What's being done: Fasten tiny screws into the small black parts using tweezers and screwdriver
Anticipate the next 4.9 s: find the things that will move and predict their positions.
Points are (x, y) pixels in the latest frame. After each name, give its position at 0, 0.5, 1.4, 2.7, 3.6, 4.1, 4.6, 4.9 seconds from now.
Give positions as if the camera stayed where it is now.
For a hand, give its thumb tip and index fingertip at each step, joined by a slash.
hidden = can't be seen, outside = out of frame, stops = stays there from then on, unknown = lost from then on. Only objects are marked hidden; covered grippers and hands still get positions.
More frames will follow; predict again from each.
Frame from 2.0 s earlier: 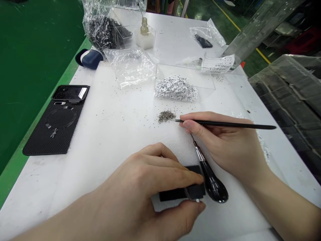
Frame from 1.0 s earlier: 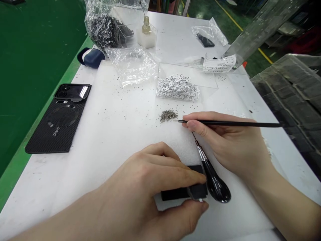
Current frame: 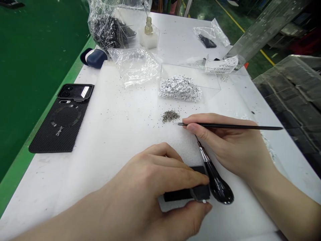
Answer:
black plate with raised block: (187, 185) (186, 186) (186, 186) (185, 186) (185, 178) stops
tiny white plastic piece: (204, 201) (203, 201) (203, 201) (203, 201) (199, 182) hidden hidden hidden
left hand: (202, 203)/(214, 201) (203, 205)/(215, 205) (202, 198)/(214, 198) (203, 207)/(214, 202) (200, 190)/(218, 180) (201, 190)/(217, 184) (202, 191)/(212, 184) (204, 191)/(211, 184)
right hand: (189, 126)/(183, 121) (188, 126)/(184, 121) (187, 127)/(183, 122) (187, 128)/(183, 124) (235, 194)/(233, 205) (233, 197)/(229, 211) (231, 194)/(231, 209) (230, 194)/(232, 211)

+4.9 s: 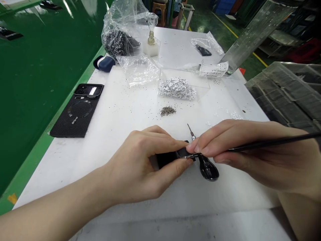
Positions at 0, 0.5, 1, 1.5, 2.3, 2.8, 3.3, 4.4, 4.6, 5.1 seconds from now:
black tweezers: (255, 145) (253, 145) (253, 141) (252, 142) (255, 137) (256, 140) (267, 104) (212, 111) stops
left hand: (190, 162)/(197, 159) (189, 163)/(196, 161) (189, 162)/(195, 160) (189, 163)/(196, 160) (190, 162)/(198, 155) (189, 162)/(195, 160) (188, 162)/(196, 153) (189, 161)/(189, 167) (188, 161)/(190, 167) (189, 161)/(191, 165)
right hand: (207, 158)/(203, 162) (206, 158)/(201, 160) (209, 158)/(203, 157) (207, 159)/(202, 158) (211, 155)/(206, 155) (211, 159)/(203, 159) (210, 111)/(205, 113) (181, 114)/(177, 112) stops

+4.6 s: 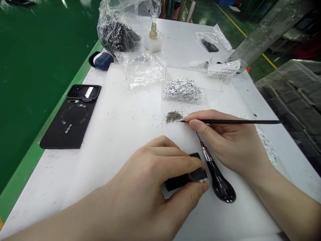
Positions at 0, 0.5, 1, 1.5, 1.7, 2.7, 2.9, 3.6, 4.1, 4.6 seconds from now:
black tweezers: (231, 121) (231, 121) (231, 121) (232, 123) (231, 123) hidden hidden (312, 182) (309, 181) (317, 179)
left hand: (205, 185)/(207, 192) (207, 185)/(208, 189) (205, 182)/(206, 189) (206, 187)/(200, 195) (206, 186)/(203, 194) (207, 186)/(207, 189) (207, 187)/(205, 192) (207, 185)/(200, 197) (206, 184)/(198, 197) (207, 187)/(204, 186)
right hand: (191, 123)/(185, 120) (192, 121)/(187, 119) (191, 122)/(186, 120) (191, 124)/(186, 122) (190, 124)/(185, 122) (239, 183)/(239, 194) (237, 185)/(237, 196) (233, 184)/(236, 195) (235, 185)/(237, 196) (234, 181)/(233, 190)

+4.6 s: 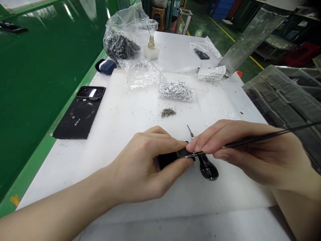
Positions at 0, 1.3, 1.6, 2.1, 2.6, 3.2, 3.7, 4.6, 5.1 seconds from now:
black tweezers: (252, 139) (249, 137) (248, 139) (252, 134) (251, 135) (248, 137) (247, 137) (253, 140) (224, 154)
left hand: (190, 161)/(189, 164) (191, 160)/(189, 171) (191, 160)/(186, 172) (191, 161)/(187, 170) (191, 161)/(191, 165) (192, 161)/(189, 169) (192, 162)/(187, 171) (191, 161)/(195, 163) (191, 163)/(201, 155)
right hand: (208, 153)/(203, 154) (210, 153)/(206, 154) (208, 153)/(203, 152) (213, 152)/(207, 152) (212, 153)/(205, 154) (212, 155)/(206, 155) (213, 153)/(206, 155) (218, 157)/(213, 160) (216, 138)/(201, 136)

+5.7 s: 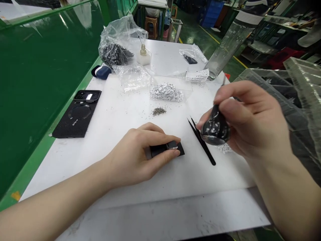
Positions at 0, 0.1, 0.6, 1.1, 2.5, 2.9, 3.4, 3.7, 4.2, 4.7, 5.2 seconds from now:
screwdriver with black bulb handle: (217, 123) (205, 129) (196, 129) (188, 135) (194, 151) stops
tiny white plastic piece: hidden hidden hidden hidden hidden hidden hidden hidden (186, 139) (171, 146) (174, 146)
left hand: (176, 152)/(184, 145) (176, 153)/(185, 146) (175, 152)/(183, 153) (176, 153)/(187, 153) (170, 145)/(176, 147) (183, 86)/(172, 64) (163, 78)/(160, 77) (189, 89)/(183, 92) (175, 150)/(179, 141) (176, 152)/(182, 149) (175, 151)/(182, 146)
right hand: (213, 108)/(208, 108) (210, 116)/(216, 110) (198, 120)/(207, 117) (185, 132)/(197, 126) (208, 112)/(205, 114) (200, 124)/(200, 123) (207, 123)/(199, 123) (210, 115)/(201, 114) (190, 138)/(186, 139) (183, 149)/(176, 157) (185, 147)/(180, 160)

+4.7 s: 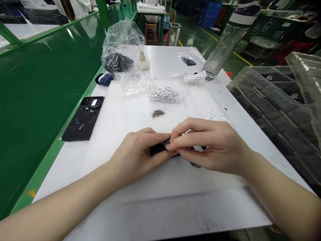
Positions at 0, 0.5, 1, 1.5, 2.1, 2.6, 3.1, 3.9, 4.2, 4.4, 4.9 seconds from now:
black tweezers: (201, 142) (201, 142) (201, 142) (201, 142) (201, 142) (201, 142) (201, 142) (190, 95) (191, 111) (190, 113) (190, 114)
black plate with raised block: (161, 148) (164, 148) (163, 148) (164, 148) (162, 150) (168, 153) (167, 152) (164, 152) (162, 150) (163, 150) (165, 153)
tiny white plastic piece: (168, 145) (170, 145) (170, 148) (169, 145) (171, 149) (173, 152) (172, 152) (173, 154) (172, 155) (172, 156) (174, 161)
left hand: (173, 152)/(180, 148) (172, 150)/(179, 146) (172, 149)/(181, 148) (174, 149)/(179, 143) (174, 156)/(180, 151) (176, 156)/(183, 152) (175, 156)/(184, 149) (173, 157)/(181, 152) (172, 156)/(180, 155) (172, 156)/(179, 154) (176, 162)/(181, 154)
right hand: (179, 148)/(172, 155) (181, 146)/(175, 158) (179, 149)/(174, 157) (178, 145)/(175, 152) (175, 149)/(170, 148) (189, 130)/(190, 124) (194, 133)/(183, 122) (165, 106)/(168, 111) (167, 116)/(162, 114) stops

